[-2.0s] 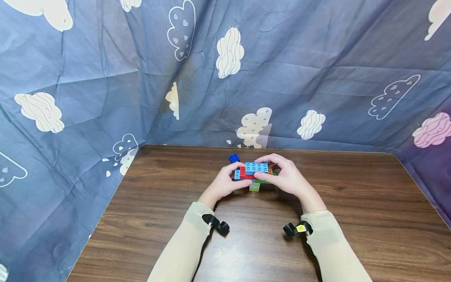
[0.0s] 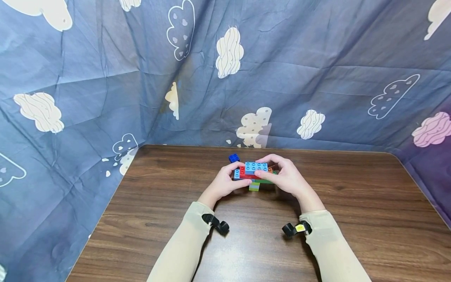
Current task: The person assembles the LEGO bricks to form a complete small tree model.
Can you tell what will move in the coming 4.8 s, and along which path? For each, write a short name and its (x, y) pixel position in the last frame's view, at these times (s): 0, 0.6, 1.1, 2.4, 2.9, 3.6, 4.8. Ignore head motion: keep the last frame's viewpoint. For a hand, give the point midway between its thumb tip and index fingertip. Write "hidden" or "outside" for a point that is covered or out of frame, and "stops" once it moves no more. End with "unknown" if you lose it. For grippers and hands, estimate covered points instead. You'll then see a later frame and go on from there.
left hand: (257, 175) (257, 175) (256, 172) (259, 167) (258, 167) (258, 168) (247, 158)

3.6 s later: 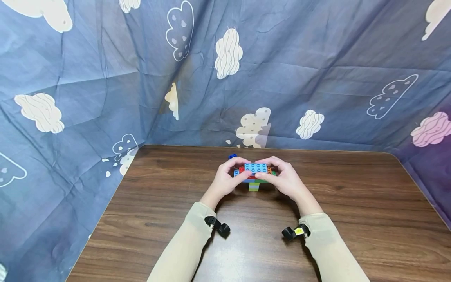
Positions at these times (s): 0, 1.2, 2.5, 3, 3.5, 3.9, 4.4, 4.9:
small dark blue brick: (233, 157) hidden (231, 164) (229, 162) (228, 159) (228, 157) (229, 152) (237, 148)
left hand: (258, 168) (246, 158) (240, 163) (237, 162) (236, 159) (236, 155) (237, 151) (245, 148)

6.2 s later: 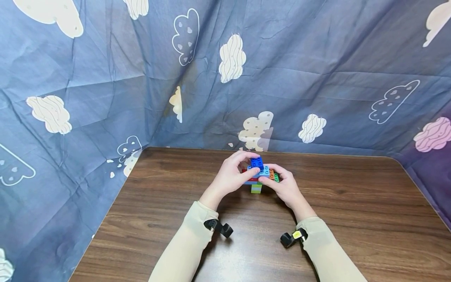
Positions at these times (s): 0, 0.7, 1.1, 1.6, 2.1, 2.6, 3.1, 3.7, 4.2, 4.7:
left hand: (266, 164) (267, 167) (267, 167) (268, 167) (268, 169) (268, 169) (268, 168) (257, 171) (252, 175) (251, 175)
right hand: (268, 172) (268, 172) (268, 172) (267, 172) (267, 173) (267, 173) (268, 174) (274, 176) (280, 178) (280, 178)

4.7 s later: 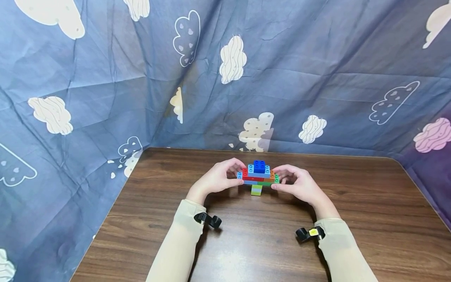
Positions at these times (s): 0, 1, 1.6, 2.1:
light blue 2x4 brick: (259, 172) (259, 162) (258, 167) (257, 172)
small dark blue brick: (259, 166) (260, 156) (258, 161) (257, 168)

